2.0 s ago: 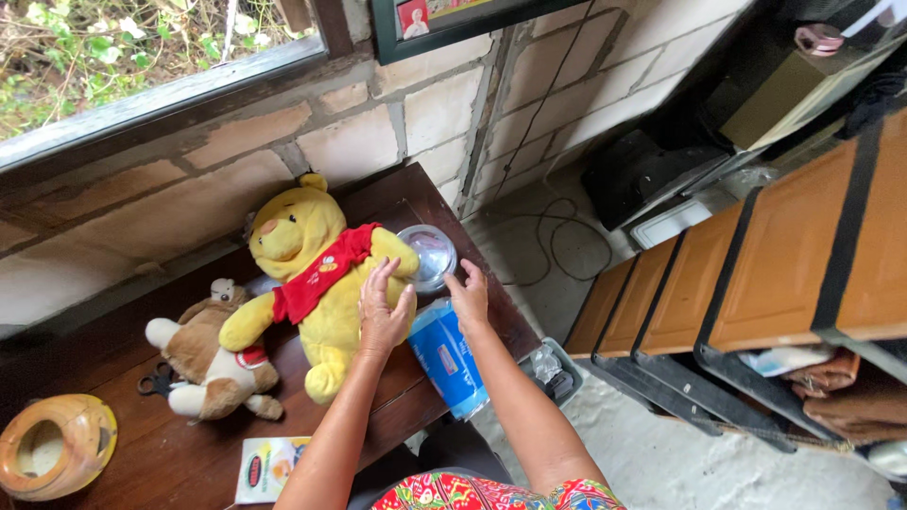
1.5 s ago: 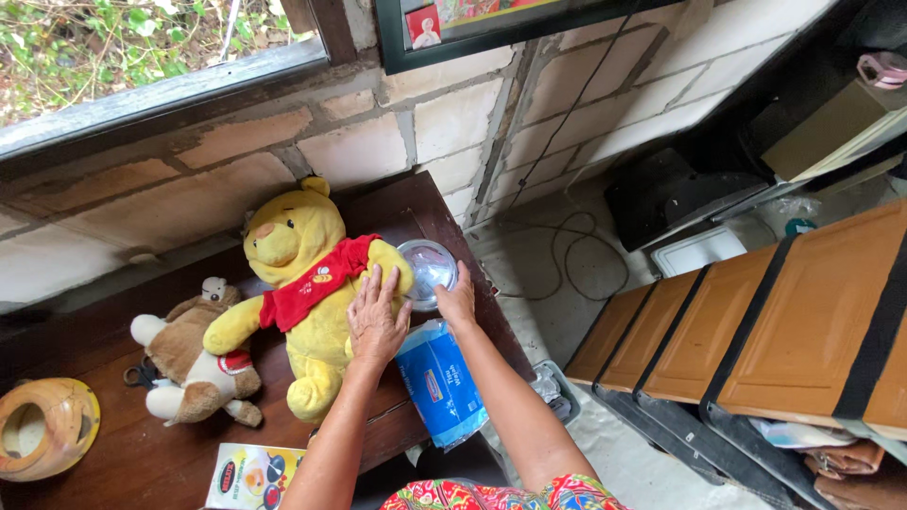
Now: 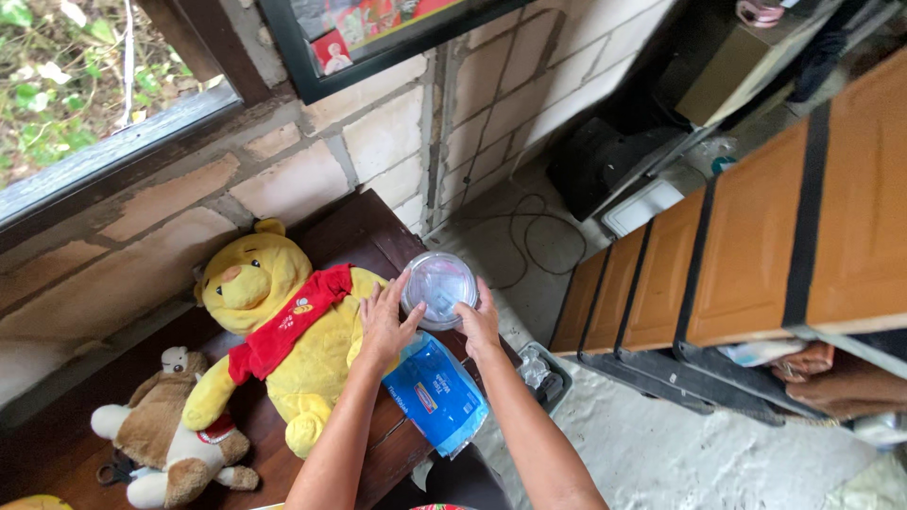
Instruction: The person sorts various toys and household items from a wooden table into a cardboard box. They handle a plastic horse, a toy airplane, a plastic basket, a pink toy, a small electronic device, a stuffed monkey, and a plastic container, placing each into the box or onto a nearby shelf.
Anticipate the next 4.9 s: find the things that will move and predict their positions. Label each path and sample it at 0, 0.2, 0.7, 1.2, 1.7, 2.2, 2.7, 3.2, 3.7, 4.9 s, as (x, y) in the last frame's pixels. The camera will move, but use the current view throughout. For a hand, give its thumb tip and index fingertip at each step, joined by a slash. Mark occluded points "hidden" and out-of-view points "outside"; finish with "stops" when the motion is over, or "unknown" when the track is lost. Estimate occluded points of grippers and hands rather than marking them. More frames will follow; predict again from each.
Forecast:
clear plastic jar: (438, 290) (446, 292) (461, 325) (496, 367) (587, 407) (714, 452) (774, 439) (807, 372) (840, 310) (904, 205)
left hand: (424, 308)/(406, 271) (429, 312)/(411, 271) (449, 337)/(429, 290) (481, 381)/(463, 332) (568, 414)/(544, 364) (706, 485)/(665, 404) (762, 498)/(719, 396) (788, 423)/(761, 332) (825, 363)/(790, 280) (844, 246)/(862, 224)
right hand: (455, 309)/(476, 278) (462, 313)/(483, 279) (483, 345)/(499, 307) (527, 373)/(537, 351) (629, 432)/(639, 397) (762, 480)/(764, 448) (829, 484)/(817, 443) (867, 415)/(859, 382) (903, 352)/(897, 321) (883, 260)/outside

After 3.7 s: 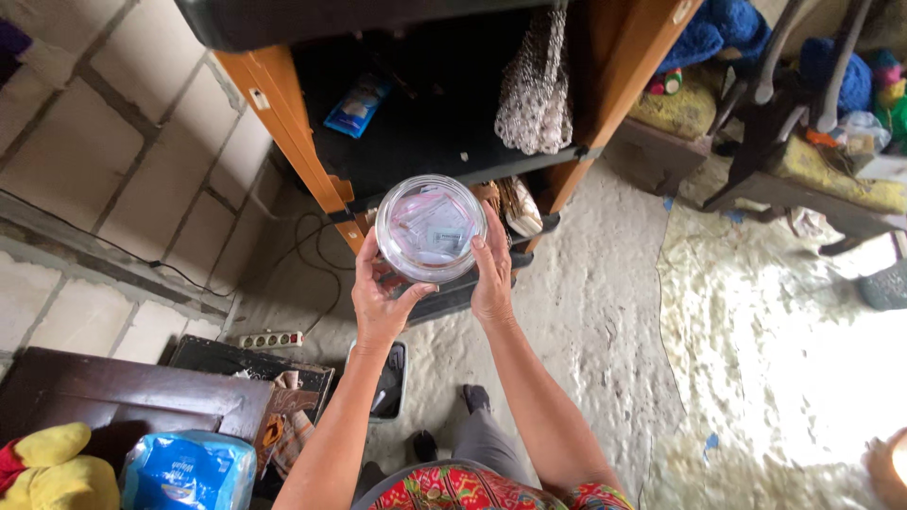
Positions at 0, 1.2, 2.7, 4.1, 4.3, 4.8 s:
clear plastic jar: (429, 229) (413, 123) (436, 107) stops
left hand: (433, 286)/(378, 230) (387, 179)/(381, 156) (397, 268)/(389, 243) (388, 485)/(363, 470) outside outside
right hand: (477, 238)/(485, 204) (433, 167)/(456, 138) (443, 252)/(438, 238) (424, 419)/(408, 414) (399, 452)/(385, 448) outside

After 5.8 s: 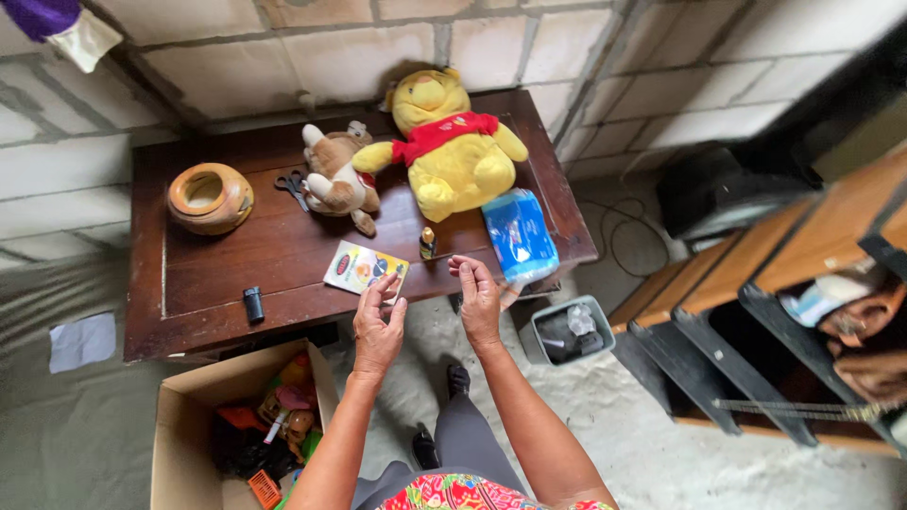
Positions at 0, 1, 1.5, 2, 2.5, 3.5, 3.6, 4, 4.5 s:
brown and white plush camel: (339, 174) (339, 174) (339, 174) (340, 180) (320, 175) (340, 160) (344, 160) (342, 164) (339, 168)
left hand: (401, 299)/(393, 272) (351, 210)/(336, 187) (327, 196)/(316, 173) (332, 204)/(321, 191) (316, 199)/(303, 186) (331, 192)/(327, 175) (334, 191)/(329, 179) (330, 181)/(328, 177) (327, 193)/(321, 180)
right hand: (464, 265)/(453, 259) (405, 169)/(397, 167) (369, 171)/(373, 165) (366, 197)/(379, 184) (353, 200)/(367, 195) (360, 187)/(365, 185) (366, 189)/(376, 181) (361, 186)/(365, 181) (358, 200)/(368, 188)

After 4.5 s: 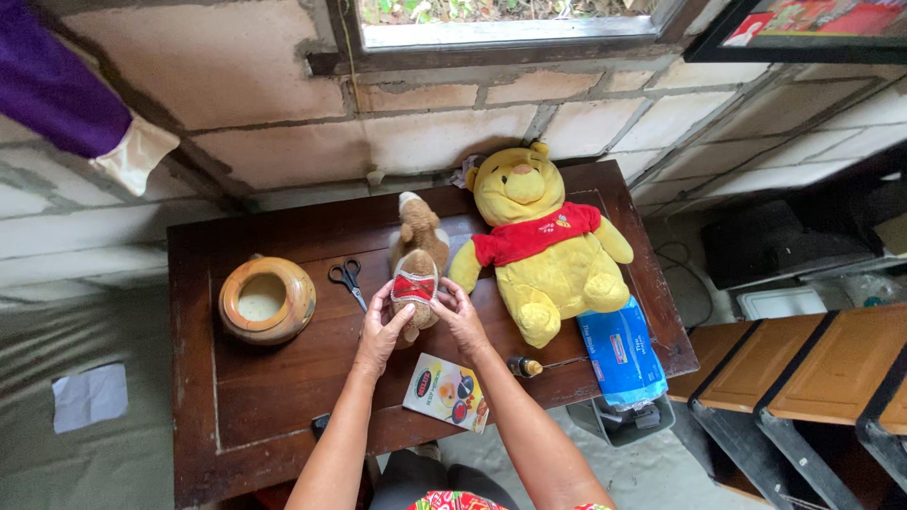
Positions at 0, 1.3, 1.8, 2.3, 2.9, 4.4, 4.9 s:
brown and white plush camel: (417, 266) (433, 387) (395, 430) outside outside stops
left hand: (410, 308)/(396, 282) (455, 490)/(424, 445) outside/(385, 505) outside outside outside (442, 503)/(423, 470)
right hand: (434, 303)/(441, 282) (473, 450)/(465, 407) (437, 506)/(428, 459) outside outside outside (489, 463)/(481, 441)

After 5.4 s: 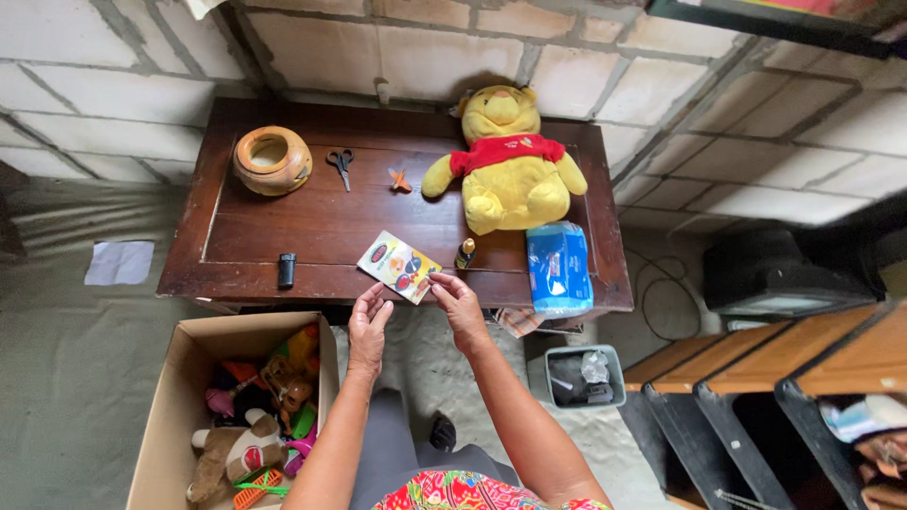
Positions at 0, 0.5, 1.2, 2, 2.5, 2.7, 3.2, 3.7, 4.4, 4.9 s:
small orange toy airplane: (400, 181) (400, 181) (400, 181) (386, 196) (382, 202) (380, 209) (388, 229) (396, 282) (340, 330) (263, 387)
left hand: (390, 304)/(381, 285) (371, 248)/(364, 232) (365, 198)/(361, 189) (378, 197)/(377, 192) (376, 207)/(374, 203) (372, 208)/(370, 209) (376, 231)/(374, 232) (379, 281)/(381, 282) (323, 340)/(321, 339) (246, 404)/(247, 396)
right hand: (433, 287)/(430, 275) (411, 234)/(410, 225) (402, 198)/(406, 190) (394, 205)/(396, 200) (387, 210)/(388, 203) (386, 216)/(385, 209) (397, 238)/(400, 234) (411, 284)/(410, 281) (358, 330)/(357, 327) (292, 384)/(290, 370)

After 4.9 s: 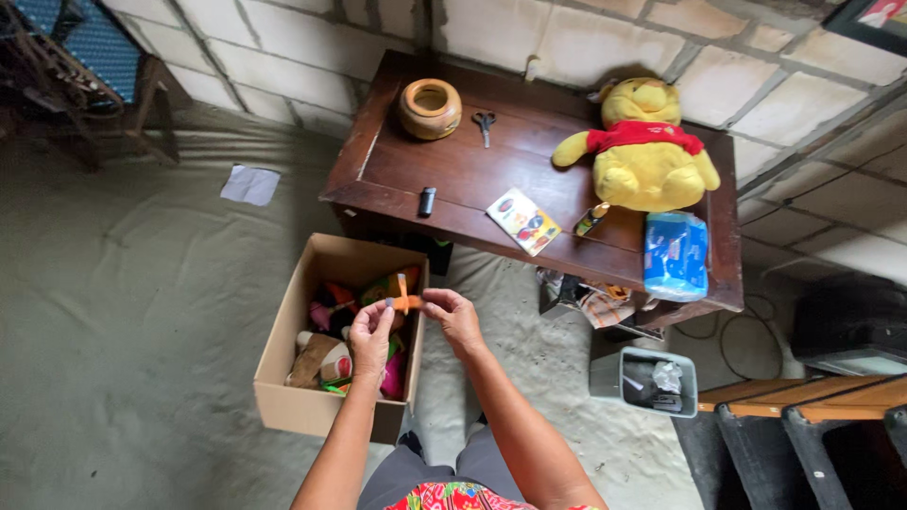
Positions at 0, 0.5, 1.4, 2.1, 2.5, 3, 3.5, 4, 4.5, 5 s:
black-handled scissors: (485, 125) (485, 125) (485, 125) (485, 125) (485, 125) (485, 125) (485, 125) (485, 125) (491, 130) (507, 161)
left hand: (389, 309)/(388, 303) (356, 322)/(352, 310) (407, 298)/(405, 286) (494, 240)/(490, 229) (493, 228)/(488, 218) (485, 188)/(479, 179) (469, 156)/(466, 150) (481, 155)/(476, 143) (482, 158)/(486, 146) (493, 180)/(496, 171)
right hand: (426, 304)/(425, 293) (410, 314)/(410, 304) (465, 297)/(464, 289) (543, 235)/(539, 230) (543, 222)/(539, 216) (532, 186)/(530, 181) (513, 165)/(513, 160) (512, 162)/(511, 158) (520, 163)/(520, 160) (520, 172)/(522, 168)

